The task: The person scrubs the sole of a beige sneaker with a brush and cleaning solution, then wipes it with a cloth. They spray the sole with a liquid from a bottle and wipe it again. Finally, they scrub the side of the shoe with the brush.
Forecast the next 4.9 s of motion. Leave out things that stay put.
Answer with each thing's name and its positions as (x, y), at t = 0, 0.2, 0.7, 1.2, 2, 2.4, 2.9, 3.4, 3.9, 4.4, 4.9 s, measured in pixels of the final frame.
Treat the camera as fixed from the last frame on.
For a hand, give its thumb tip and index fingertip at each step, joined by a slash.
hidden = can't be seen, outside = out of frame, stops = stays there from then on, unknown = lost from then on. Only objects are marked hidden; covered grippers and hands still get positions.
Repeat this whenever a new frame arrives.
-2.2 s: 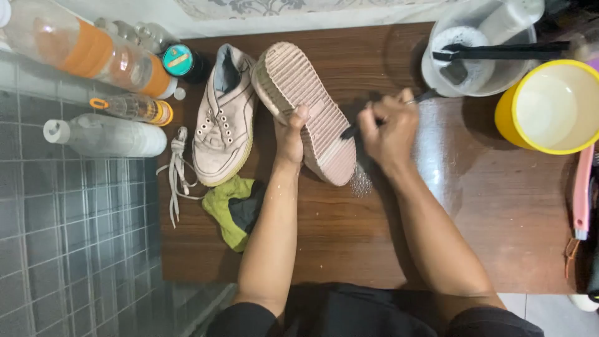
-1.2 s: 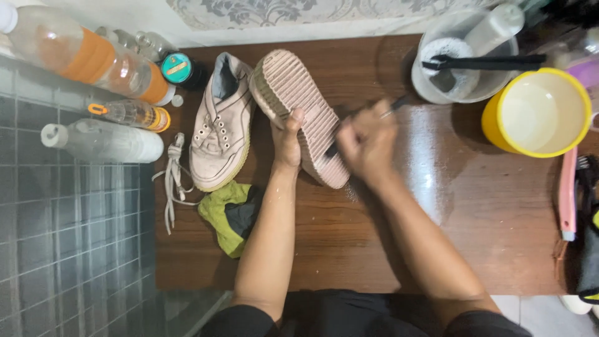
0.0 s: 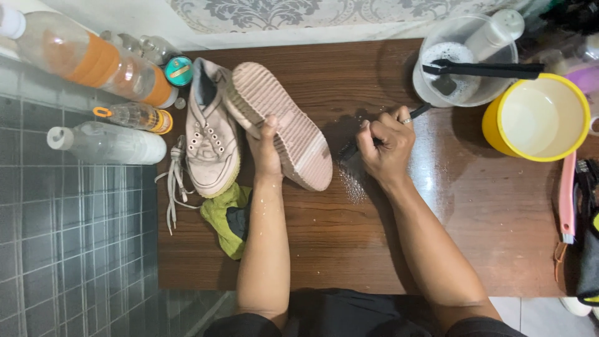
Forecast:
beige sneaker with ridged sole: (279, 124) (282, 122) (303, 118) (301, 126) (302, 138) (302, 140) (296, 140) (302, 141) stops
slim black scrubbing brush: (386, 129) (398, 129) (470, 67) (379, 117) (361, 144) (357, 145) (347, 149) (355, 142) (368, 124) (368, 113) (356, 123)
left hand: (281, 110)/(262, 94) (283, 106)/(263, 90) (300, 116)/(299, 85) (303, 110)/(289, 89) (309, 133)/(288, 109) (309, 135)/(289, 111) (315, 133)/(284, 105) (313, 134)/(289, 108) (309, 136)/(280, 105) (305, 136)/(283, 110) (306, 137)/(282, 111)
right hand: (364, 120)/(372, 146) (398, 124)/(390, 136) (474, 83)/(476, 76) (372, 115)/(370, 121) (337, 142)/(349, 163) (335, 143)/(349, 164) (321, 150)/(334, 169) (329, 140)/(343, 160) (342, 120)/(357, 144) (343, 110)/(359, 132) (334, 124)/(351, 142)

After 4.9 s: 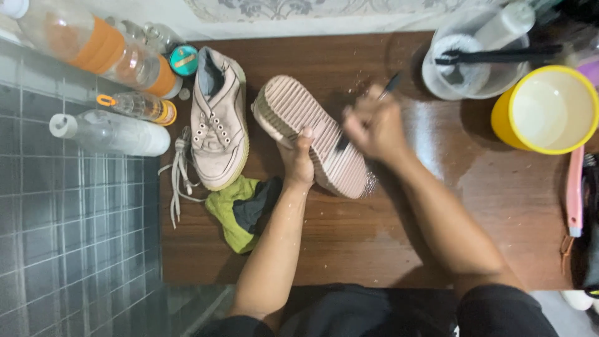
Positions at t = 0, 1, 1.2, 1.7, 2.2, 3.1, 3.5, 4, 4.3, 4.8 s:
beige sneaker with ridged sole: (312, 135) (295, 131) (302, 133) (304, 120) stops
slim black scrubbing brush: (368, 113) (338, 135) (364, 103) (369, 88) (362, 86) (354, 95) (350, 97) (339, 103) (348, 93) (355, 113)
left hand: (316, 127)/(291, 101) (299, 126)/(273, 103) (300, 125)/(278, 102) (302, 103)/(274, 85) (302, 104)/(274, 87) (297, 108)/(269, 90) (297, 111)/(271, 97) (295, 116)/(270, 94) (297, 111)/(273, 91) (298, 110)/(274, 90)
right hand: (345, 114)/(362, 133) (312, 143)/(332, 160) (339, 100)/(356, 121) (345, 85)/(357, 106) (338, 83)/(354, 105) (331, 93)/(349, 115) (327, 102)/(345, 117) (314, 111)/(332, 126) (327, 98)/(342, 112) (333, 117)/(349, 132)

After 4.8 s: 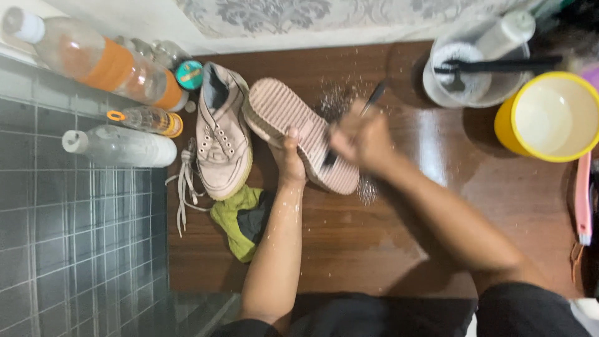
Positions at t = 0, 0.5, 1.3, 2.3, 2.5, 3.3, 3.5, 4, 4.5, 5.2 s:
slim black scrubbing brush: (355, 125) (367, 140) (375, 145) (374, 162) (375, 165) (369, 152) (360, 162) (361, 143) (364, 121) (363, 106)
left hand: (299, 123)/(275, 104) (301, 124)/(273, 104) (302, 125)/(274, 104) (304, 127)/(276, 106) (303, 129)/(276, 105) (301, 130)/(274, 106) (303, 132)/(277, 108) (305, 130)/(276, 105) (283, 127)/(276, 103) (277, 126)/(266, 100)
right hand: (334, 129)/(349, 144) (346, 147)/(360, 161) (349, 144)/(362, 165) (347, 171)/(363, 183) (348, 173)/(364, 188) (343, 154)/(360, 171) (333, 168)/(349, 184) (337, 146)/(352, 164) (340, 119)/(356, 141) (339, 105)/(353, 123)

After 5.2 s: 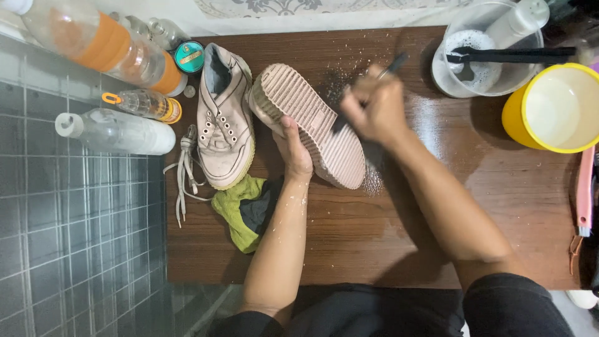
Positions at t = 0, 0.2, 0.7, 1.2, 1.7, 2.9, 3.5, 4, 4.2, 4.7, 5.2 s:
slim black scrubbing brush: (370, 93) (349, 111) (344, 119) (345, 110) (354, 101) (420, 86) (497, 59) (524, 50) (533, 48) (350, 92) (357, 94)
left hand: (283, 112)/(270, 86) (285, 116)/(277, 95) (284, 119)/(280, 101) (287, 114)/(283, 86) (290, 109)/(285, 86) (284, 125)/(279, 93) (284, 117)/(293, 93) (278, 115)/(298, 89) (280, 109)/(291, 86) (273, 102)/(286, 88) (274, 110)/(291, 86)
right hand: (345, 92)/(360, 110) (321, 118)/(341, 135) (316, 125)/(336, 142) (315, 122)/(333, 137) (327, 102)/(348, 120) (418, 62)/(421, 101) (503, 62)/(494, 59) (509, 52)/(511, 44) (536, 44)/(528, 49) (321, 98)/(337, 111) (332, 95)/(346, 116)

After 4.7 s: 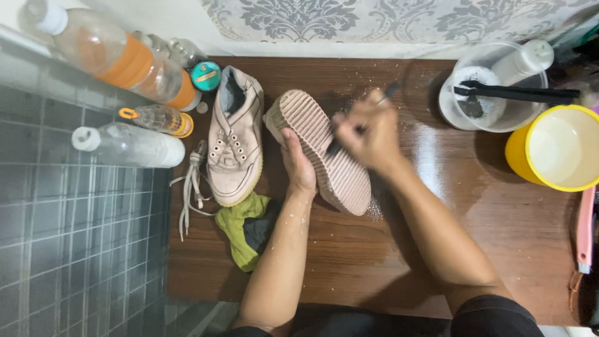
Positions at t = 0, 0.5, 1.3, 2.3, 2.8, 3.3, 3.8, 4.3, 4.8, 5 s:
beige sneaker with ridged sole: (319, 151) (322, 153) (316, 158) (321, 157) (324, 157) (323, 157) (327, 160) (328, 160) (325, 161) (320, 160)
slim black scrubbing brush: (362, 120) (370, 122) (357, 141) (366, 119) (373, 114) (375, 109) (381, 108) (377, 110) (370, 116) (351, 136)
left hand: (288, 126)/(300, 111) (287, 133)/(305, 110) (286, 140)/(313, 111) (290, 136)/(309, 115) (293, 139)/(311, 118) (291, 138)/(313, 120) (290, 138)/(311, 122) (290, 136)/(316, 123) (288, 139)/(308, 122) (290, 141)/(310, 125)
right hand: (334, 124)/(349, 137) (345, 122)/(357, 142) (331, 147)/(341, 158) (339, 117)/(355, 139) (349, 110)/(362, 130) (354, 104)/(365, 123) (359, 103)/(371, 121) (353, 105)/(364, 124) (344, 118)/(354, 132) (323, 146)/(337, 157)

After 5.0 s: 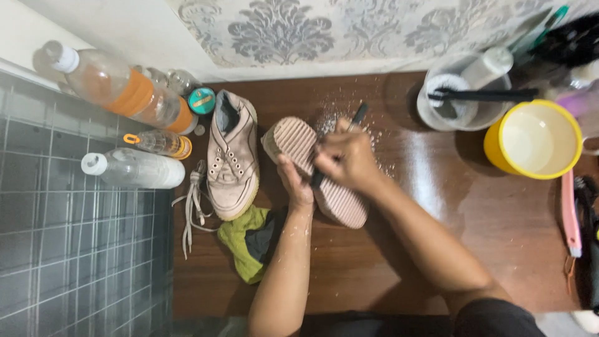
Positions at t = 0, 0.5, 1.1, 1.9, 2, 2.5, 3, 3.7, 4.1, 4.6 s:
slim black scrubbing brush: (339, 145) (345, 153) (363, 148) (357, 141) (366, 127) (356, 119) (353, 118) (346, 153) (374, 132) (377, 151)
right hand: (314, 156)/(328, 166) (319, 158)/(341, 174) (343, 152)/(358, 167) (336, 144)/(350, 160) (345, 126)/(358, 142) (333, 115)/(345, 132) (328, 119)/(342, 135) (322, 162)/(338, 173) (352, 132)/(366, 147) (356, 151)/(369, 167)

